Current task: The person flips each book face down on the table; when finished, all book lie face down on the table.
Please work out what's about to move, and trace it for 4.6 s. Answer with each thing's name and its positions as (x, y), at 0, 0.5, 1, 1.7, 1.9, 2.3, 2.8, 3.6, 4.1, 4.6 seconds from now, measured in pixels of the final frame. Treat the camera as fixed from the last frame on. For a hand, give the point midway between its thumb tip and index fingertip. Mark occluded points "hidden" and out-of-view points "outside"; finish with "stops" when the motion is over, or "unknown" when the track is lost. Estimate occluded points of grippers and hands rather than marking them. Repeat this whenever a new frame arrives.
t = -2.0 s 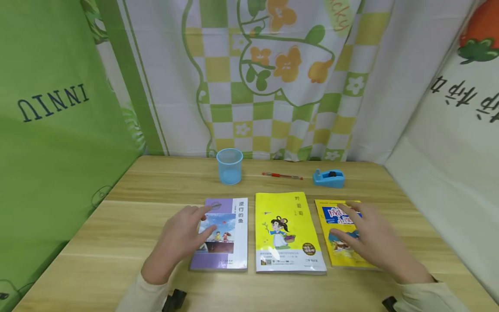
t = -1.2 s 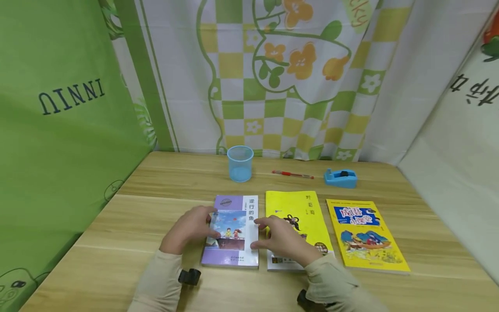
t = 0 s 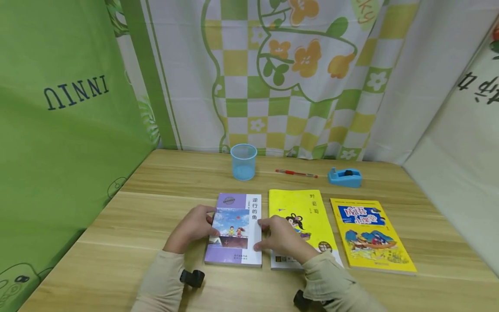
purple book: (236, 228) (235, 227) (233, 222) (239, 220) (240, 220) (240, 219) (240, 219) (248, 220) (253, 220) (259, 222)
left hand: (222, 222) (220, 223) (217, 207) (237, 205) (240, 205) (240, 204) (240, 205) (248, 211) (251, 219) (250, 226)
right hand: (258, 234) (259, 234) (253, 235) (244, 222) (246, 220) (246, 218) (247, 218) (256, 202) (264, 205) (276, 210)

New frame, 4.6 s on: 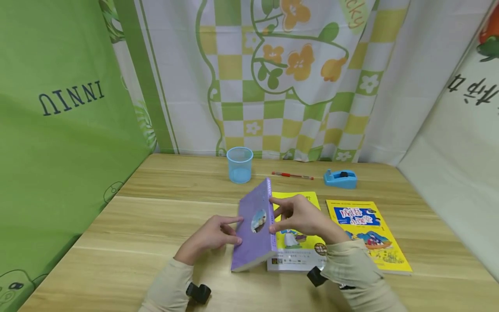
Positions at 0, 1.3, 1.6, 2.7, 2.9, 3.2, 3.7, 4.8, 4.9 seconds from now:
purple book: (255, 224) (233, 231) stops
left hand: (246, 228) (222, 231) (222, 232) (223, 231) (223, 229) (234, 219) (272, 210) (274, 218) (274, 219)
right hand: (271, 212) (258, 230) (258, 231) (259, 234) (259, 233) (270, 218) (319, 208) (321, 221) (321, 222)

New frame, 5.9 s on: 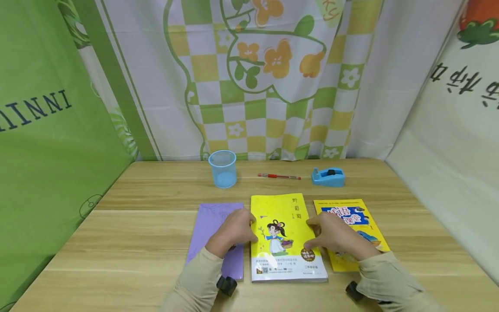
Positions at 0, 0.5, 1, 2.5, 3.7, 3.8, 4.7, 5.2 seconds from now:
large yellow book with white band: (284, 236) (284, 235) (284, 229) (282, 228) (296, 229) (298, 230) (300, 232) (288, 234)
left hand: (259, 232) (263, 226) (262, 208) (282, 203) (286, 232) (287, 233) (280, 235) (268, 234)
right hand: (307, 233) (307, 234) (306, 230) (289, 217) (314, 205) (317, 207) (328, 216) (319, 228)

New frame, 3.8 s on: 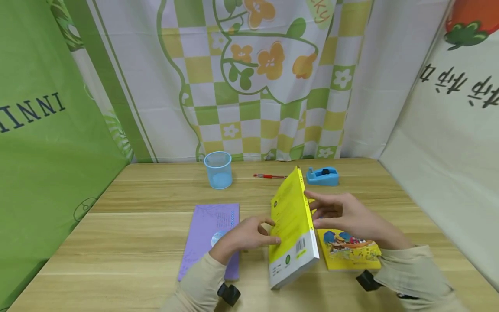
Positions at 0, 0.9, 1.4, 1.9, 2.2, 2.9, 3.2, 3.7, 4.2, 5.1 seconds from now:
large yellow book with white band: (292, 229) (295, 231) (283, 233) (279, 235) stops
left hand: (281, 232) (275, 234) (264, 234) (261, 234) (261, 235) (261, 235) (261, 235) (260, 228) (296, 223) (331, 228)
right hand: (310, 206) (322, 214) (313, 227) (310, 232) (310, 233) (310, 233) (310, 233) (309, 224) (325, 216) (351, 218)

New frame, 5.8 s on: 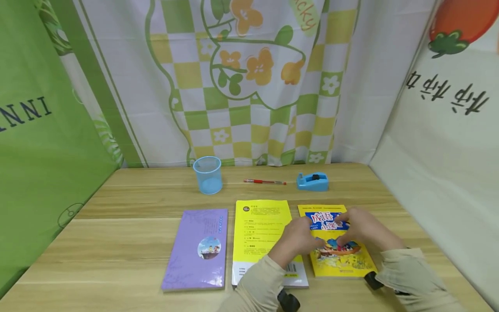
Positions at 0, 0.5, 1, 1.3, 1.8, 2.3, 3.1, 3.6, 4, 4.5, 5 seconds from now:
small golden-yellow cartoon book: (334, 239) (336, 241) (337, 239) (336, 238) (336, 238) (338, 236) (328, 225) stops
left hand: (321, 232) (328, 225) (328, 233) (331, 232) (324, 226) (320, 224) (327, 205) stops
right hand: (337, 232) (327, 230) (330, 226) (329, 226) (324, 226) (324, 219) (327, 200) stops

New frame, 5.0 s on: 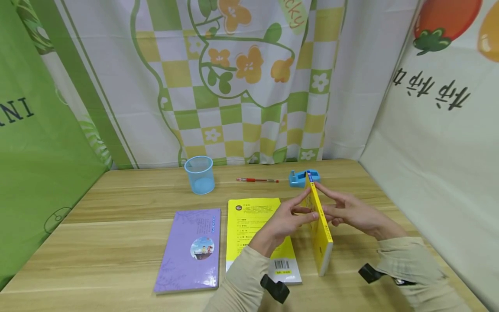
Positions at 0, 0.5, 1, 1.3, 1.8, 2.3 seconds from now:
small golden-yellow cartoon book: (319, 224) (322, 224) (330, 224) (336, 224) (339, 226) (329, 227)
left hand: (317, 199) (320, 203) (328, 216) (331, 227) (331, 235) (320, 240)
right hand: (320, 194) (324, 192) (335, 195) (347, 199) (355, 206) (351, 213)

